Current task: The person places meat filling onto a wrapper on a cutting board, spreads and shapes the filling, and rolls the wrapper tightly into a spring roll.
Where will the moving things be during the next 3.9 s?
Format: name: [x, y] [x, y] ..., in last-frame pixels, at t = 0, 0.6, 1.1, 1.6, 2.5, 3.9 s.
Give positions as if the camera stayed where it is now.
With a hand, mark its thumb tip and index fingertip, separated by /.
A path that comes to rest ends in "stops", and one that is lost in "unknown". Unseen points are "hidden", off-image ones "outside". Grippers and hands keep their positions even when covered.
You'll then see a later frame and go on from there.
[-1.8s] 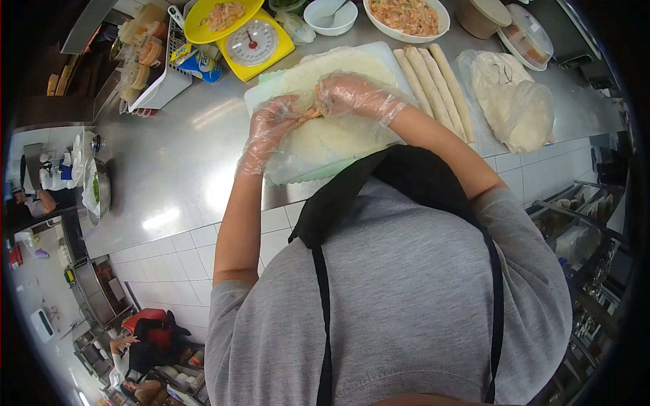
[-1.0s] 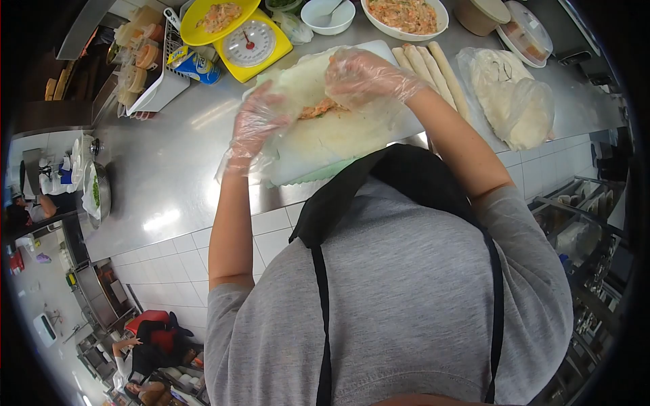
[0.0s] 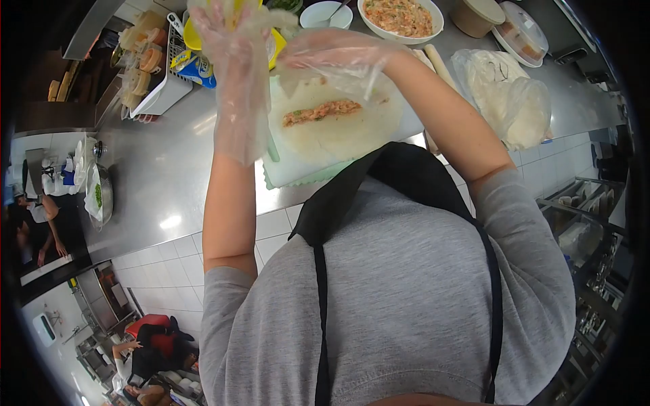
strip of orange meat filling: [323, 112] [323, 112] [323, 112] [323, 112] [336, 104] [340, 105]
left hand: [271, 19]/outside outside [326, 35]/[319, 43] [357, 68]/[351, 66] [331, 120]/[324, 88] [370, 105]/[362, 68]
right hand: [298, 78]/[284, 60] [275, 91]/[283, 80] [307, 16]/outside [304, 3]/outside [355, 112]/[352, 91] [385, 100]/[377, 85]

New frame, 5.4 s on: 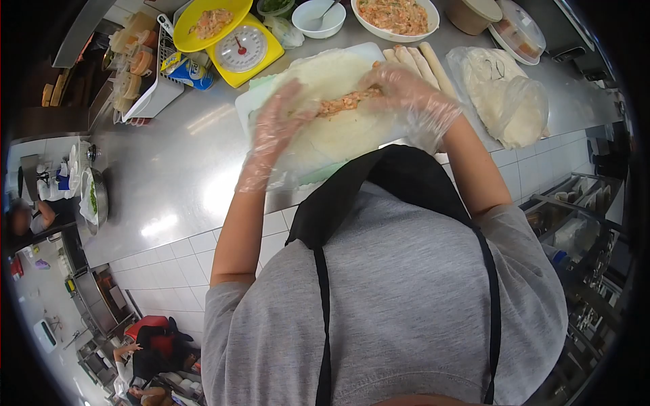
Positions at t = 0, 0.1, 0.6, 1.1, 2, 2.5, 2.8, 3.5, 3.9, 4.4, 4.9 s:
strip of orange meat filling: [331, 106] [328, 107] [304, 116] [319, 109] [325, 108] stops
left hand: [306, 112]/[293, 83] [281, 112]/[259, 84] [278, 126]/[253, 101] [281, 126]/[255, 101] [272, 122]/[246, 98] [291, 116]/[267, 89] unknown
right hand: [370, 101]/[365, 85] [370, 80]/[366, 71] [294, 112]/[298, 103] [304, 65]/[302, 60] [417, 17]/[418, 8] [367, 89]/[368, 82] [358, 99]/[362, 91] [372, 83]/[375, 80] [368, 88]/[368, 84] [379, 47]/[380, 44] [418, 9]/outside

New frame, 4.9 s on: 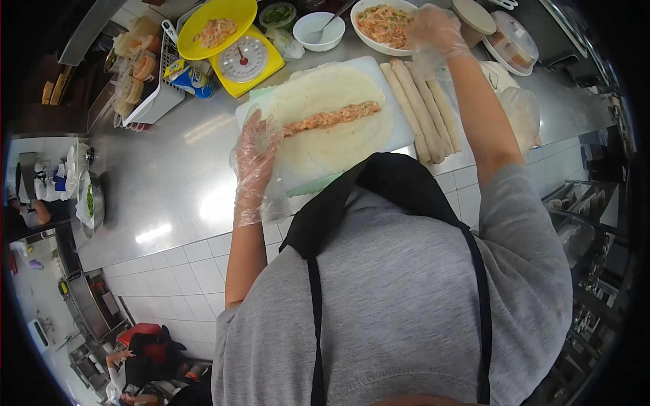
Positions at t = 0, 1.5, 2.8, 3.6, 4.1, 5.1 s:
strip of orange meat filling: [328, 119] [320, 123] [315, 122] [328, 122] [315, 123] [324, 122]
left hand: [279, 136]/[258, 112] [312, 126]/[307, 104] [293, 143]/[283, 103] [318, 128]/[314, 99] [283, 122]/[276, 103] [316, 134]/[298, 94]
right hand: [415, 24]/[420, 14] [325, 120]/[324, 114] [318, 134]/[310, 116] [342, 132]/[333, 105] [329, 121]/[323, 106] [353, 124]/[350, 110]

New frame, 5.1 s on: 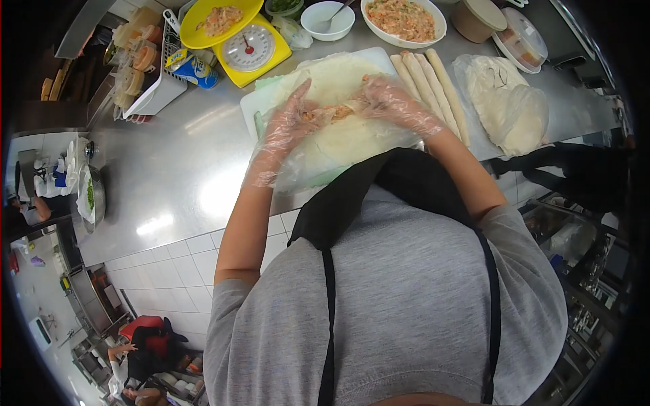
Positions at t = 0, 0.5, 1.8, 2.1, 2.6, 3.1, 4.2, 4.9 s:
strip of orange meat filling: [333, 113] [349, 108] [328, 113] [330, 113] stops
left hand: [325, 126]/[307, 84] [343, 116]/[337, 77] [307, 121]/[295, 87] [309, 122]/[297, 89] [297, 132]/[285, 97] [289, 135]/[275, 97] [302, 158]/[301, 128] [287, 137]/[277, 111]
right hand: [363, 116]/[360, 101] [385, 94]/[381, 85] [346, 106]/[340, 94] [339, 117]/[333, 99] [376, 111]/[370, 95] [389, 96]/[383, 74] [403, 82]/[410, 49] [364, 118]/[361, 89]

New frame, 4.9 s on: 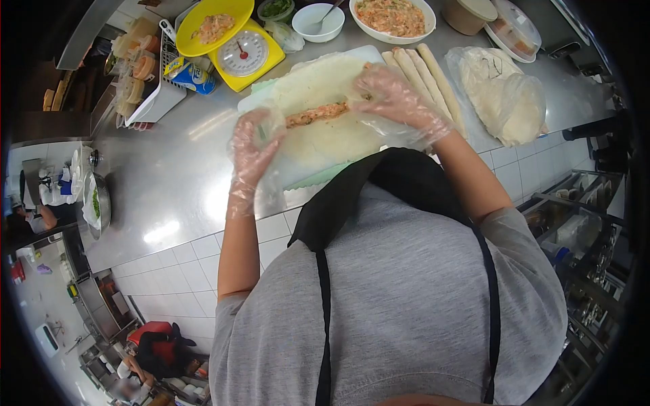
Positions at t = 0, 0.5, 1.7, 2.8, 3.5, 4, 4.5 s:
round pale spring roll wrapper: [331, 113] [331, 113] [330, 106] [328, 94] [329, 89] [330, 88] [330, 84]
left hand: [283, 137]/[271, 113] [284, 132]/[266, 101] [302, 146]/[298, 129] [307, 115]/[301, 101] [315, 107]/[307, 100] [305, 104]/[300, 95] [302, 94]/[300, 85]
right hand: [357, 115]/[352, 87] [301, 123]/[297, 114] [370, 145]/[367, 129] [359, 126]/[355, 101] [352, 89]/[353, 80] [355, 76]/[351, 65] [367, 78]/[365, 67]

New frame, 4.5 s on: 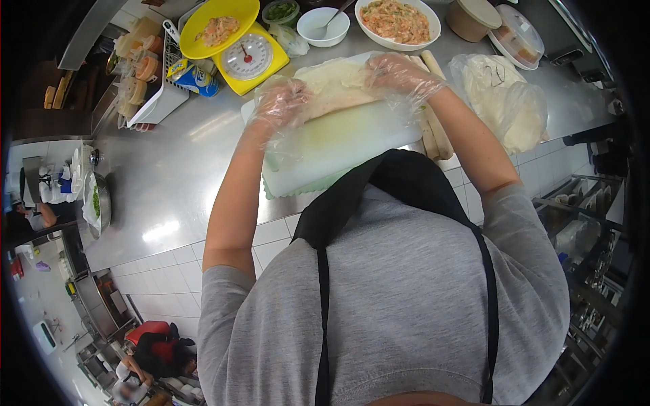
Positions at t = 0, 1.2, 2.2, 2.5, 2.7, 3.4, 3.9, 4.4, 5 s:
left hand: [306, 100]/[304, 90] [310, 130]/[310, 106] [302, 135]/[301, 112] [295, 136]/[292, 114] [296, 137]/[293, 112] [345, 127]/[350, 94] [360, 125]/[365, 91] [368, 129]/[374, 91] [325, 131]/[326, 97]
right hand: [372, 84]/[370, 74] [333, 126]/[322, 109] [326, 123]/[323, 114] [344, 120]/[340, 108] [348, 121]/[344, 108] [383, 117]/[371, 97] [394, 113]/[375, 95] [385, 92]/[380, 82] [339, 125]/[335, 107]

